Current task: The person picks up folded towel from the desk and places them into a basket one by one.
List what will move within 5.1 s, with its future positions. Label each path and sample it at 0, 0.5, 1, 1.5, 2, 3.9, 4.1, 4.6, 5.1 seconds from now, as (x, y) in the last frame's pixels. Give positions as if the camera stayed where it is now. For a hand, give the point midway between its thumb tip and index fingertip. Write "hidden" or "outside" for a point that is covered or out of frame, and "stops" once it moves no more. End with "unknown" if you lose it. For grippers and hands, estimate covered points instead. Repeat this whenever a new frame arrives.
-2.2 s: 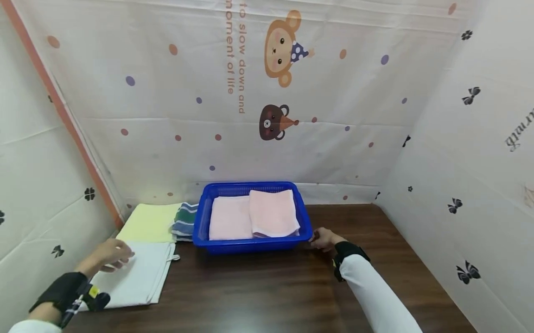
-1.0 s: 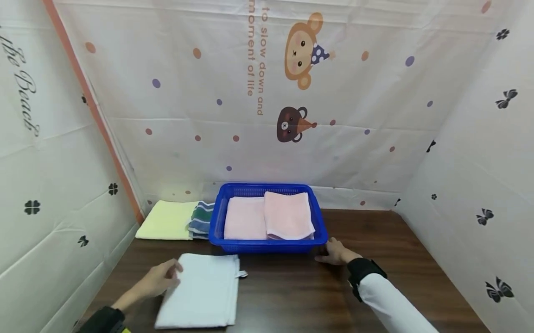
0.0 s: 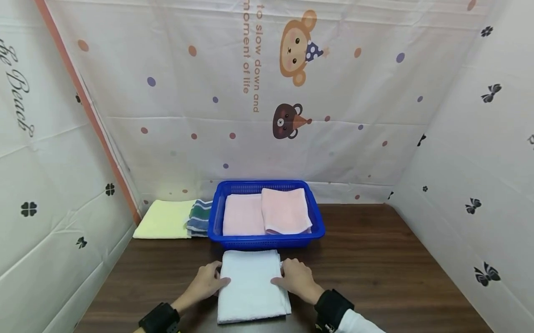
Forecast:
white folded towel: (252, 285) (259, 282) (266, 282) (259, 273) (252, 208) (247, 210) stops
blue and green striped towel: (199, 217) (199, 217) (199, 217) (199, 217) (199, 217) (199, 217) (199, 217) (201, 216) (204, 243)
left hand: (225, 276) (232, 275) (248, 277) (240, 262) (232, 208) (184, 206) (191, 219) (195, 223) unknown
right hand: (278, 285) (284, 278) (286, 276) (281, 258) (271, 202) (328, 204) (329, 225) unknown

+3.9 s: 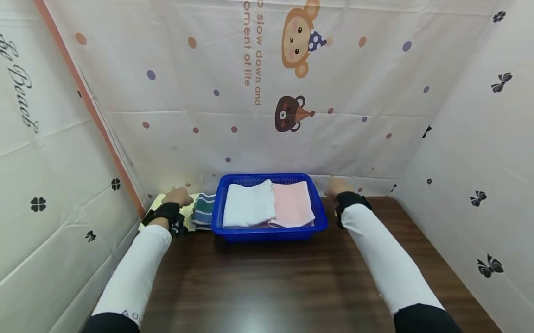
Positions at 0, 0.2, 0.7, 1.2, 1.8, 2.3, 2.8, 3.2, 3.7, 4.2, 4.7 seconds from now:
blue and green striped towel: (203, 211) (203, 211) (204, 211) (208, 238) (213, 274) (247, 271) (265, 268) (267, 265) (271, 267) (279, 264) (286, 199)
left hand: (187, 201) (194, 213) (198, 217) unknown
right hand: (331, 197) (331, 219) unknown

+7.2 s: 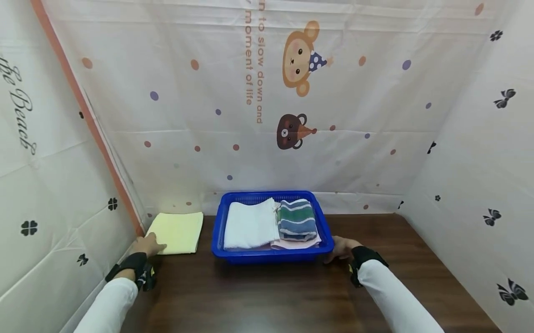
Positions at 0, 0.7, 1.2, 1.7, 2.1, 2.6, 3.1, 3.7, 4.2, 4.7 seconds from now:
yellow folded towel: hidden (173, 268) (177, 274) (175, 311) (205, 313) (244, 309) (257, 308) (265, 308) stops
right hand: (328, 253) (329, 259) (330, 262) (327, 266) (327, 265) (326, 275) (299, 298) (293, 305) (297, 306) (291, 301)

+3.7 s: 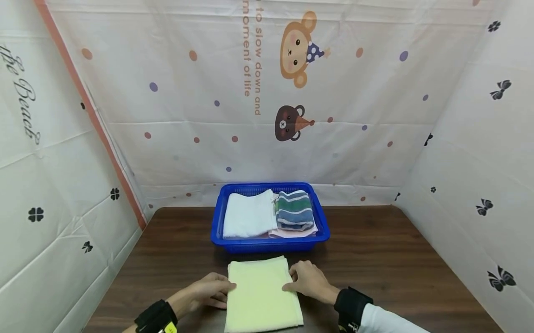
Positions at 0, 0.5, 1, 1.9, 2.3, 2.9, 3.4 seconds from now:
yellow folded towel: (262, 294) (264, 295) (264, 294) (262, 286) (266, 250) (249, 205) (250, 211)
left hand: (237, 293) (241, 294) (243, 289) (244, 276) (242, 232) (233, 198) (231, 198)
right hand: (289, 291) (293, 292) (287, 288) (283, 279) (289, 235) (268, 193) (269, 202)

